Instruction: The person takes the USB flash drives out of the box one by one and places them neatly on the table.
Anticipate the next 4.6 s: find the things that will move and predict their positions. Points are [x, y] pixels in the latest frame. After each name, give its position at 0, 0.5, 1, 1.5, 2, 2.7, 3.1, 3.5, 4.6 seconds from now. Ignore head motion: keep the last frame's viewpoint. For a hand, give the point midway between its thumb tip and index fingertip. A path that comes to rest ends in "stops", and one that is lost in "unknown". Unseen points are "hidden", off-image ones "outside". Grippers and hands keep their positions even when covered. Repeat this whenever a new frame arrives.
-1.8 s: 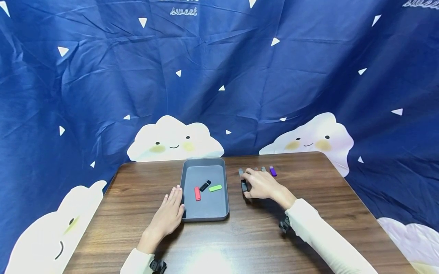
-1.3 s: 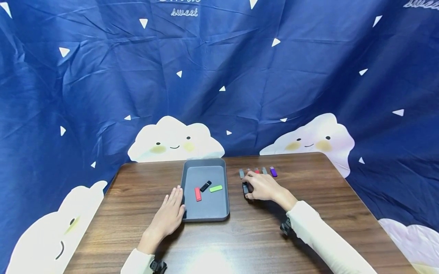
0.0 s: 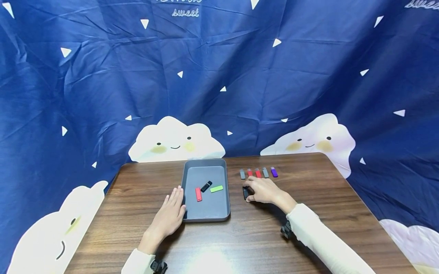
right hand: [250, 193] [249, 193] [250, 190] [248, 184] [239, 182] [222, 178] [214, 178] [207, 179] [200, 186]

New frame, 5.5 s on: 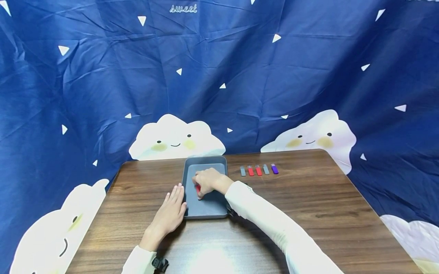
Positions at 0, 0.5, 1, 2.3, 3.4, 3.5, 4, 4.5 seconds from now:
red USB flash drive: [198, 190] [198, 190] [198, 190] [200, 188] [207, 184] [208, 184] [214, 183] [219, 184]
right hand: [203, 192] [204, 191] [204, 191] [205, 190] [214, 187] [215, 187] [220, 185] [223, 186]

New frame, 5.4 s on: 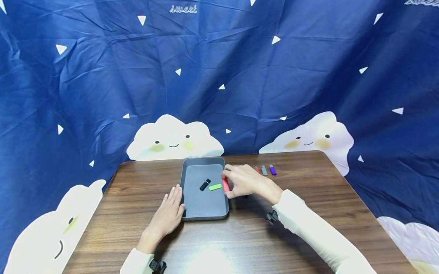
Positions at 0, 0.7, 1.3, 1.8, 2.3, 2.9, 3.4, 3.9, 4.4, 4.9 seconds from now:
red USB flash drive: [226, 185] [232, 185] [238, 185] [243, 184] [250, 184] [255, 185] [256, 185] [256, 187] stops
right hand: [230, 187] [237, 186] [242, 187] [247, 186] [254, 185] [258, 185] [259, 185] [259, 187] [259, 189] [258, 190]

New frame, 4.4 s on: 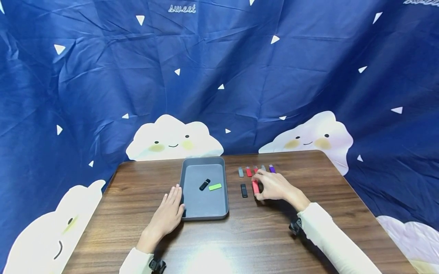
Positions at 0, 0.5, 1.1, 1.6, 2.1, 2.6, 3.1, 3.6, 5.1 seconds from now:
right hand: [259, 188] [257, 190] [256, 189] [256, 189] [257, 189] [257, 189] [256, 188] [256, 183] [239, 175]

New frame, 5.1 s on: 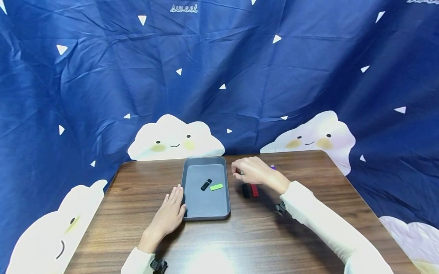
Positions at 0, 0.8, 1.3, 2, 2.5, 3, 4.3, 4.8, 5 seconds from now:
right hand: [240, 175] [230, 174] [223, 174] [216, 177] [217, 179] [218, 182] [215, 186] [218, 190] [217, 192]

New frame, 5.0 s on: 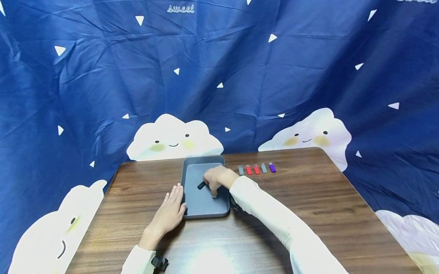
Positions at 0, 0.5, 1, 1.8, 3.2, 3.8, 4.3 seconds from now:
green USB flash drive: [213, 191] [210, 188] [208, 185] [212, 181] [235, 173] [247, 174] [256, 177]
right hand: [216, 190] [216, 188] [214, 188] [217, 183] [240, 174] [252, 176] [261, 178]

